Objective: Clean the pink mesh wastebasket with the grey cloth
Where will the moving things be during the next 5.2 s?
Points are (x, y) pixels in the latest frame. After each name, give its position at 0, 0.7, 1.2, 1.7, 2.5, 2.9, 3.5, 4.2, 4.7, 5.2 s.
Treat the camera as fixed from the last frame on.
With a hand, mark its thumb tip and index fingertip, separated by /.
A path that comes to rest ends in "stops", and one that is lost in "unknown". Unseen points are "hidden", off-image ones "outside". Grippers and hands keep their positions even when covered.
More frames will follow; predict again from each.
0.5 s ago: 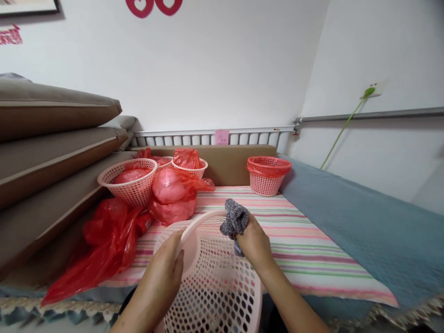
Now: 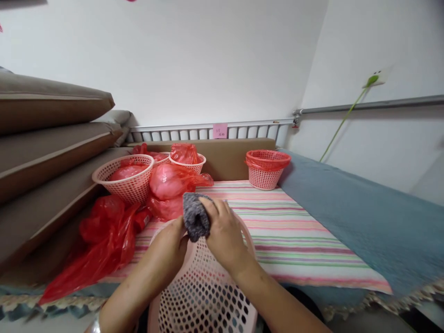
pink mesh wastebasket: (203, 276) (199, 273) (204, 274) (204, 278) (204, 271) (200, 276) (191, 275) (197, 274) (190, 269) (187, 272)
grey cloth: (196, 216) (232, 223) (223, 212) (195, 223) (238, 223) (198, 220) (235, 228) (197, 223) (235, 231) (199, 233)
left hand: (186, 233)/(196, 228) (174, 242)/(183, 227) (184, 230)/(192, 229) (189, 236)/(202, 236) (182, 239)/(191, 225) (187, 233)/(198, 234) (169, 240)/(178, 233) (192, 234)/(205, 233) (183, 243)/(192, 225) (193, 240)/(208, 233)
right hand: (212, 220)/(201, 199) (237, 230)/(235, 213) (235, 220)/(228, 198) (209, 224)/(195, 205) (241, 232)/(239, 213) (213, 224)/(204, 201) (236, 234)/(234, 215) (213, 227)/(200, 204) (236, 235)/(232, 220) (214, 235)/(203, 213)

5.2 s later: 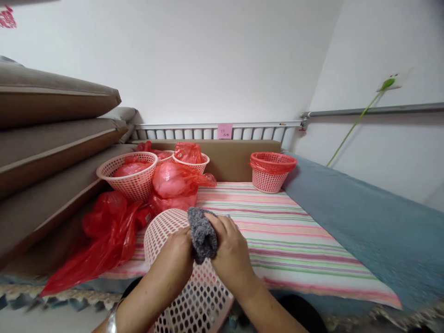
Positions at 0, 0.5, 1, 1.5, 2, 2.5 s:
pink mesh wastebasket: (189, 274) (186, 272) (184, 270) (206, 232) (204, 224) (212, 230)
grey cloth: (202, 235) (221, 227) (238, 243) (252, 247) (245, 261) (259, 232)
left hand: (196, 241)/(211, 235) (181, 249)/(192, 229) (172, 235)/(180, 220) (179, 225)/(188, 218) (184, 217)/(193, 214) (229, 243)/(233, 244)
right hand: (217, 238)/(207, 214) (224, 234)/(222, 213) (233, 242)/(232, 228) (247, 245)/(246, 230) (244, 260)/(240, 247) (256, 235)/(262, 220)

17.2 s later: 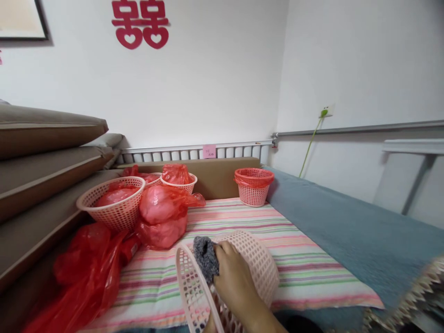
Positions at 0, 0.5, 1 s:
grey cloth: (206, 257) (253, 231) (254, 234)
right hand: (223, 268)/(213, 254) (261, 239)/(260, 236) (260, 242)/(259, 238)

